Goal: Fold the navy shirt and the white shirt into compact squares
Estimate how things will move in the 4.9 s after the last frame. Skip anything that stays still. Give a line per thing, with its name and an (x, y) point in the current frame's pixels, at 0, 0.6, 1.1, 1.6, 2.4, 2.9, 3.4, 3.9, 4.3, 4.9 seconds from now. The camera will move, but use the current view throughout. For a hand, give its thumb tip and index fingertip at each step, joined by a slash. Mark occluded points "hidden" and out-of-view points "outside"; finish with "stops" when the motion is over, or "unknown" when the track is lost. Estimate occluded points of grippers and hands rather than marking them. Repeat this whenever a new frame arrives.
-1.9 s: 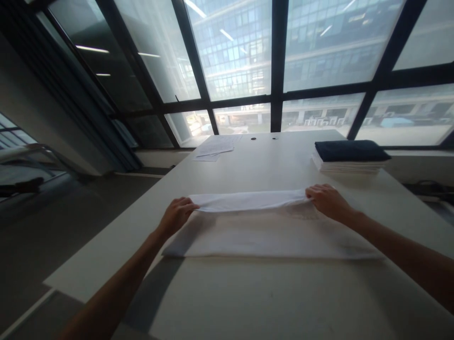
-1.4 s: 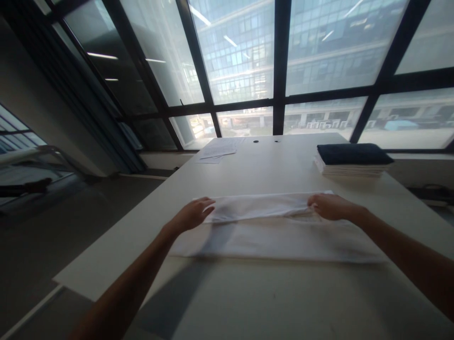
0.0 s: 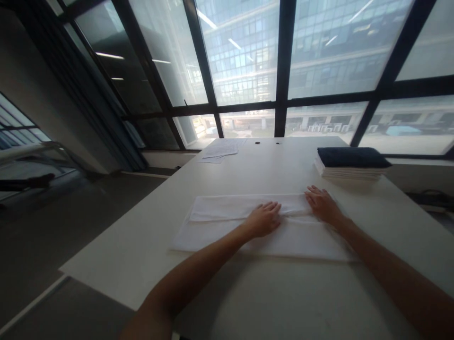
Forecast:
white shirt: (260, 227) (251, 222) (251, 223) (252, 224) (238, 222) stops
left hand: (279, 221)/(279, 205) (282, 221)/(288, 212) (286, 226)/(292, 212) (295, 224)/(296, 208) unknown
right hand: (308, 197)/(304, 193) (321, 186)/(315, 177) (321, 203)/(321, 194) (344, 213)/(346, 214) (283, 209)/(279, 206) (314, 251)/(300, 222) (294, 235)/(283, 216) (286, 179)/(283, 188) (287, 195)/(285, 189) (275, 249)/(269, 224)

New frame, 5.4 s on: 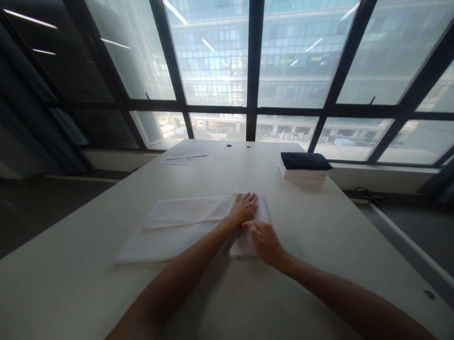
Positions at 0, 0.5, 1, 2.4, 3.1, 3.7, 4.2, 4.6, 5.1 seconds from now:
white shirt: (200, 226) (204, 225) (204, 226) (213, 229) (208, 228) (231, 226) stops
left hand: (255, 208)/(259, 199) (243, 203)/(245, 194) (242, 203)/(242, 194) (168, 218)/(168, 209) unknown
right hand: (245, 226)/(238, 219) (256, 203)/(258, 194) (239, 232)/(245, 212) (241, 219)/(243, 207) (240, 220)/(242, 207) (240, 219)/(241, 207) (240, 220)/(241, 207) (218, 216)/(211, 208) (216, 219)/(212, 208)

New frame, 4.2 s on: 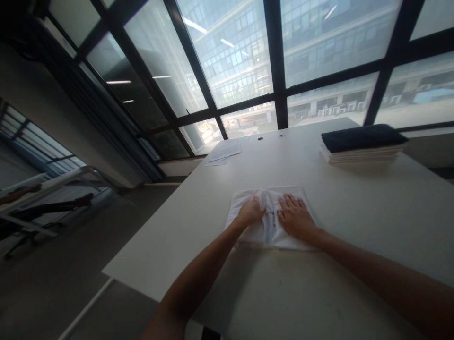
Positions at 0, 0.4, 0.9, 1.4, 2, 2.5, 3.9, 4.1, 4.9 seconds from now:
white shirt: (271, 218) (270, 220) (269, 219) (268, 220) (267, 220) (270, 220) (258, 217) (247, 220) (239, 223)
left hand: (263, 207)/(260, 206) (258, 217)/(262, 215) (241, 228)/(242, 212) (241, 189)/(243, 186) (242, 204)/(241, 194) (243, 233)/(244, 216) (262, 199)/(263, 192) (239, 198)/(254, 202) (226, 209)/(224, 196)
right hand: (280, 211)/(279, 198) (257, 208)/(250, 200) (256, 210)/(251, 200) (256, 210)/(251, 200) (256, 210)/(251, 200) (256, 212)/(250, 201) (272, 198)/(270, 191) (242, 200)/(241, 195) (240, 209)/(243, 196)

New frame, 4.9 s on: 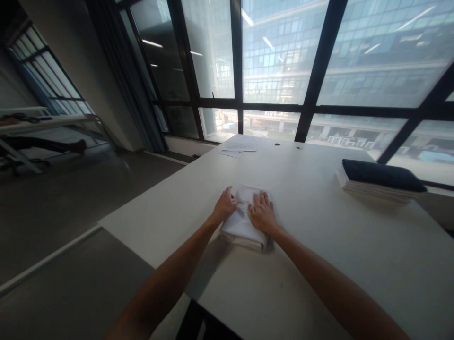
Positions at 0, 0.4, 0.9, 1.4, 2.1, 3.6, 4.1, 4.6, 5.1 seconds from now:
white shirt: (245, 217) (248, 216) (259, 214) (261, 209) (264, 209) (327, 202) (394, 154) (376, 166) (381, 167)
left hand: (236, 201)/(237, 188) (251, 195)/(255, 190) (242, 201)/(237, 191) (235, 217)/(245, 206) (255, 203)/(260, 195) (316, 241)/(339, 241) (308, 232)/(324, 229) (310, 236)/(324, 234) (306, 230)/(316, 230)
right hand: (250, 205)/(255, 194) (230, 236)/(235, 216) (282, 229)/(271, 222) (285, 230)/(272, 220) (261, 209)/(260, 195) (352, 204)/(353, 202) (399, 155)/(406, 158) (397, 167)/(398, 167) (378, 162)/(387, 154)

